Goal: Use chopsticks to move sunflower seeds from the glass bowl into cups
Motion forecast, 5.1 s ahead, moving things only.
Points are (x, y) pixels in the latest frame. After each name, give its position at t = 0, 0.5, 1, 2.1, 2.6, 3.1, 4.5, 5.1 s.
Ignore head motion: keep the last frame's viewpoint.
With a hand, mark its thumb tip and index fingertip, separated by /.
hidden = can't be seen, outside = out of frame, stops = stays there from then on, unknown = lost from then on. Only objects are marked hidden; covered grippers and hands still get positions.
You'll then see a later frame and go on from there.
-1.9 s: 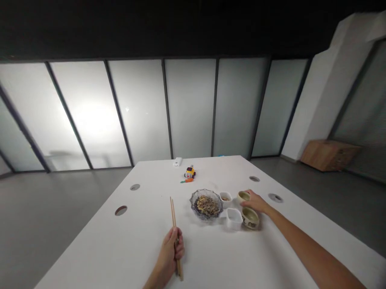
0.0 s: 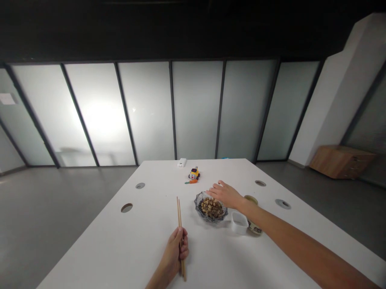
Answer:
pair of wooden chopsticks: (181, 238) (182, 238) (182, 235) (195, 238) (224, 230) (228, 234) (218, 237) (261, 213)
glass bowl of sunflower seeds: (210, 208) (210, 208) (210, 208) (210, 208) (206, 204) (195, 207) hidden (173, 201)
small white plastic cup: (216, 193) (219, 186) (230, 197) (230, 200) stops
left hand: (182, 227)/(184, 236) (183, 227)/(185, 235) (184, 226)/(184, 234) (196, 238)/(200, 245) (198, 205)/(193, 204) (189, 206)/(190, 208) unknown
right hand: (218, 197)/(205, 194) (222, 192)/(215, 181) (228, 199)/(227, 193) (196, 267)/(198, 266) (223, 240)/(219, 248) (226, 245)/(221, 249) (217, 245)/(212, 252) (254, 223)/(247, 220)

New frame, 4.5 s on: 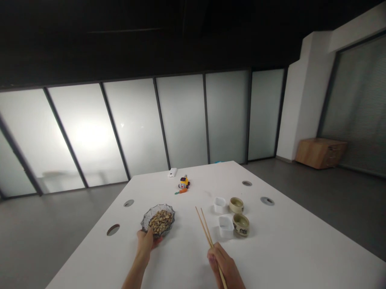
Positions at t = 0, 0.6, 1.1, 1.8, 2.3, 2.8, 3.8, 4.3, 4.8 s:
pair of wooden chopsticks: (212, 246) (251, 214) (247, 215) (243, 216) (159, 232) (164, 243) (171, 268) stops
beige ceramic cup: (241, 225) (241, 225) (236, 226) (230, 229) (152, 246) (149, 244) stops
small white plastic cup: (220, 205) (220, 205) (220, 205) (220, 205) (220, 205) (220, 205) (220, 205) (218, 204) (194, 213)
small white plastic cup: (226, 227) (226, 227) (224, 228) (132, 244) stops
right hand: (211, 256)/(207, 265) (245, 225)/(239, 224) unknown

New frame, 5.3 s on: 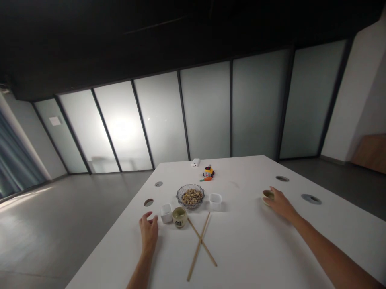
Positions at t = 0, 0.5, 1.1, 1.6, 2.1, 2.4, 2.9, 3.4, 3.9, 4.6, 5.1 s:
pair of wooden chopsticks: (201, 240) (201, 240) (201, 240) (192, 246) (185, 250) (187, 247) stops
beige ceramic cup: (268, 197) (229, 218) (202, 213) stops
left hand: (154, 215)/(151, 213) (154, 214)/(152, 213) (155, 214)/(153, 213) outside/(232, 252) (224, 267)/(211, 237) (233, 271)/(224, 244) (232, 269)/(227, 249) (230, 265)/(227, 247) stops
right hand: (265, 195)/(267, 185) (227, 224)/(226, 207) (201, 221)/(201, 203) (249, 228)/(246, 223) (239, 251)/(231, 242) (240, 251)/(232, 242) (243, 254)/(235, 244) (246, 254)/(237, 244) stops

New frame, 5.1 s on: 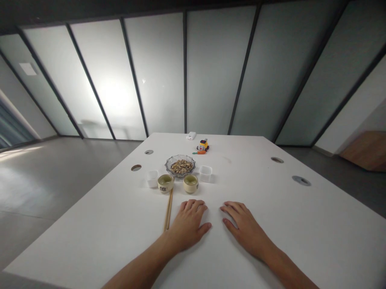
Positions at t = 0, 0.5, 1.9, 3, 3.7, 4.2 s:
beige ceramic cup: (191, 184) (191, 184) (191, 184) (191, 184) (200, 185) (210, 195)
left hand: (209, 225)/(208, 210) (210, 225)/(209, 210) (210, 225)/(210, 211) (191, 193)/(188, 179) (200, 193)/(195, 179) (209, 207)/(208, 190)
right hand: (225, 218)/(219, 210) (217, 214)/(214, 205) (215, 215)/(210, 206) (216, 215)/(211, 205) (224, 204)/(219, 195) (215, 215)/(215, 191)

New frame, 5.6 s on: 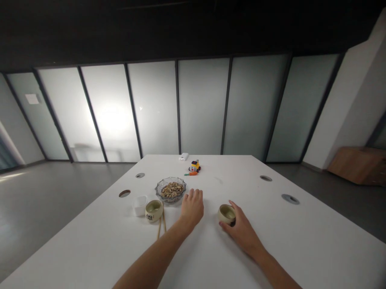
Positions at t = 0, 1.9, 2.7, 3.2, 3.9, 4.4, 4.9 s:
pair of wooden chopsticks: (162, 226) (162, 226) (162, 226) (152, 252) (156, 230) (193, 231) (208, 227)
glass bowl of sunflower seeds: (171, 189) (207, 202) (198, 206) stops
left hand: (199, 202)/(203, 195) (200, 211)/(202, 213) (160, 230)/(154, 237) (153, 244)/(154, 245) (165, 227)/(158, 240) (198, 229)/(196, 247) (208, 231)/(210, 249)
right hand: (222, 221)/(227, 200) (231, 219)/(235, 198) (214, 237)/(208, 223) (204, 253)/(195, 251) (189, 274)/(180, 263) (198, 259)/(193, 251) (212, 243)/(208, 245)

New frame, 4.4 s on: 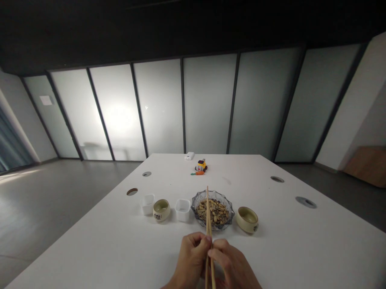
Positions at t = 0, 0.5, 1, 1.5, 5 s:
pair of wooden chopsticks: (209, 237) (226, 229) (267, 214) stops
beige ceramic cup: (247, 220) (247, 220) (248, 218) (247, 217) (241, 212)
left hand: (211, 233)/(209, 250) (222, 235)/(223, 253) (255, 239)/(244, 208) (243, 229)/(233, 203) unknown
right hand: (211, 264)/(206, 255) (227, 248)/(222, 250) (263, 209)/(255, 204) (256, 209)/(254, 205) (265, 214)/(262, 214)

